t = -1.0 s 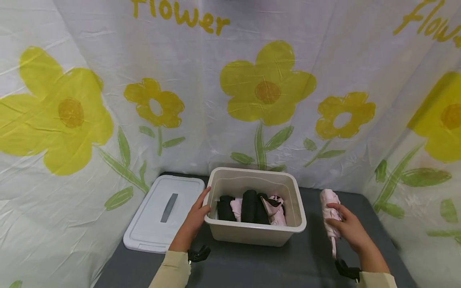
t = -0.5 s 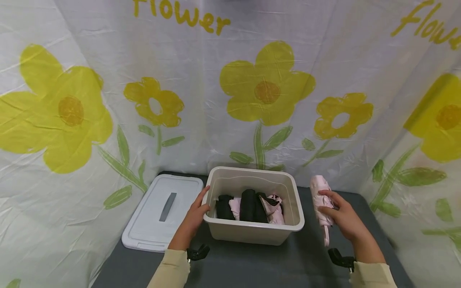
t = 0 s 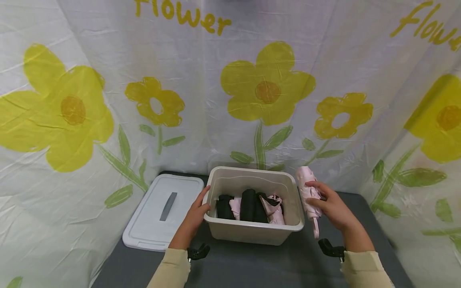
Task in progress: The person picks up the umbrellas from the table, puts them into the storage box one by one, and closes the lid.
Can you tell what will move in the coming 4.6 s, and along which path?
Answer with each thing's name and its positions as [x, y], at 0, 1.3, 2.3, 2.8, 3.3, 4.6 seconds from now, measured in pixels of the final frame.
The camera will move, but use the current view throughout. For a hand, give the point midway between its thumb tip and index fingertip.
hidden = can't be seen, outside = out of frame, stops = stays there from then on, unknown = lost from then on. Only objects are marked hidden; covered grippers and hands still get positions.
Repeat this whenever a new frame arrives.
pink folded umbrella: [309, 192] [272, 182] [251, 187] [235, 205] stops
left hand: [206, 195] [206, 195] [206, 195] [206, 195] [206, 195] [190, 188]
right hand: [302, 191] [265, 183] [244, 189] [241, 183] [241, 187] [269, 202]

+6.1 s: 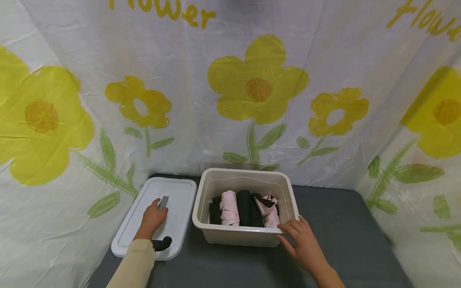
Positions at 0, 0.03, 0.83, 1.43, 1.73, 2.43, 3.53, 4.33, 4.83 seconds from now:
white box lid with gray handle: [157, 215] [157, 215] [156, 215] [150, 210] [148, 206] [147, 202] [157, 191] [168, 190] [174, 194]
left hand: [158, 203] [158, 203] [158, 208] [150, 204] [148, 199] [148, 192] [157, 187] [169, 186] [178, 190]

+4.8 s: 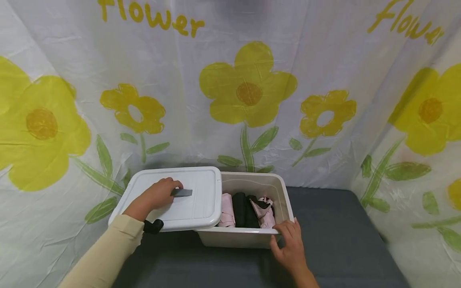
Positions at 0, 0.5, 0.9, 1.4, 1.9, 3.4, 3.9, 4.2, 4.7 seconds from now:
white box lid with gray handle: [170, 197] [180, 197] [186, 198] [194, 197] [206, 197] [231, 197] [237, 198] [241, 199] hidden
left hand: [174, 193] [184, 194] [189, 194] [197, 193] [207, 193] [233, 194] [240, 194] [243, 195] unknown
right hand: [269, 231] [269, 231] [269, 231] [269, 231] [269, 231] [276, 225] [280, 226] [284, 227] unknown

